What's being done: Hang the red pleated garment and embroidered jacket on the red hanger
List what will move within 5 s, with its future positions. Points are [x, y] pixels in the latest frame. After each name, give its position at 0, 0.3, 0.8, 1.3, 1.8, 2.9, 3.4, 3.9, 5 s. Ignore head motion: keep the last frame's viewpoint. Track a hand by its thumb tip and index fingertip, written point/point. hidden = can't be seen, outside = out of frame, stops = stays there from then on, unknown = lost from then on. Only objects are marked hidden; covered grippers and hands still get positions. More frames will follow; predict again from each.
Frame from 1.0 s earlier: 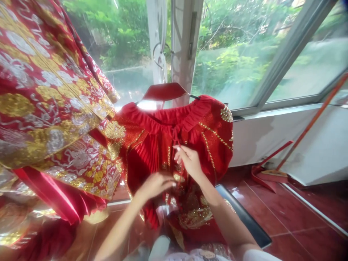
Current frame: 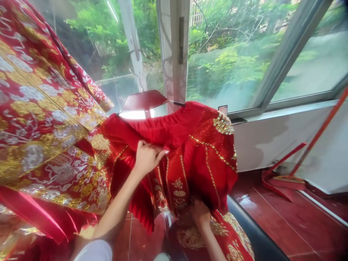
red pleated garment with gold trim: [169, 159] [167, 161] [153, 174] [164, 160] [164, 160] [164, 160] [162, 157] [169, 159] [160, 159]
red jacket with gold embroidery: [209, 236] [215, 237] [212, 238] [216, 240] outside outside [212, 234] [226, 236] outside
left hand: [167, 149]/[159, 155] [143, 157]/[148, 156] outside [143, 204]/[145, 201] outside [152, 230]/[149, 222] [146, 156]/[143, 154] [145, 159]/[148, 157] [148, 181]/[148, 182]
right hand: [195, 203]/[193, 199] [197, 200]/[194, 199] [196, 201]/[195, 201] [199, 215]/[199, 198] [205, 222]/[203, 212] [213, 228]/[204, 209] [207, 222]/[199, 209] [211, 223]/[202, 210] [151, 177]/[153, 176]

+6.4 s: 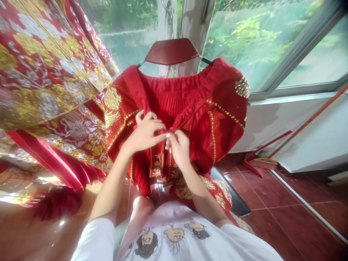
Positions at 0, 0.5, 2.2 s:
red pleated garment with gold trim: [174, 122] [174, 120] [161, 152]
left hand: [168, 133]/[163, 138] [159, 133]/[153, 138] [118, 125]/[123, 129]
right hand: [168, 132]/[169, 137] [170, 165]/[172, 171] [218, 112]/[210, 114]

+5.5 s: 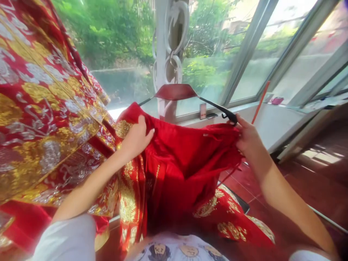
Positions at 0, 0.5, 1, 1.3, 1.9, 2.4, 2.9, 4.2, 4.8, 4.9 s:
red pleated garment with gold trim: [174, 163] [184, 159] [190, 159] [193, 149] [166, 149] [170, 150] [165, 152] [166, 151] [168, 154] [166, 156]
left hand: [153, 130]/[148, 125] [225, 97]/[216, 103] [231, 95]/[220, 105] [230, 96]/[220, 103] unknown

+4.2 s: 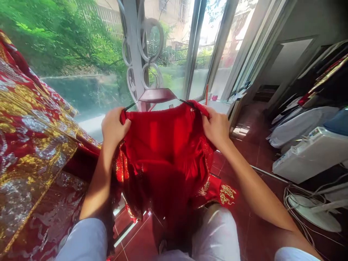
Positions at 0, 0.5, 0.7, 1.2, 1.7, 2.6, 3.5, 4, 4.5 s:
red pleated garment with gold trim: [163, 152] [167, 154] [167, 155] [164, 153] [167, 151] [174, 145] [162, 151] [169, 140] [166, 147]
left hand: [128, 119]/[127, 109] [128, 133]/[127, 141] [132, 125]/[126, 137] [185, 95]/[181, 100] [184, 93]/[180, 99] [181, 98]/[182, 102] unknown
right hand: [204, 114]/[200, 104] [204, 109]/[199, 107] [201, 100]/[197, 104] [198, 109]/[193, 104] [200, 94]/[197, 90] [222, 91]/[235, 105] [208, 104]/[198, 114] [217, 92]/[225, 104] [217, 102]/[215, 112]

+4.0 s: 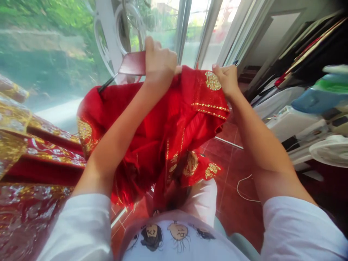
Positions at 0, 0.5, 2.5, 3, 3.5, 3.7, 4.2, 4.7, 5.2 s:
red pleated garment with gold trim: [158, 127] [154, 134] [135, 131] [146, 138] [147, 134] [144, 133] [150, 133] stops
red hanger with black arms: hidden [135, 64] [139, 63] [143, 63] stops
right hand: [214, 64]/[223, 79] [213, 78]/[209, 91] [153, 66]/[165, 80] [177, 77]/[175, 82] unknown

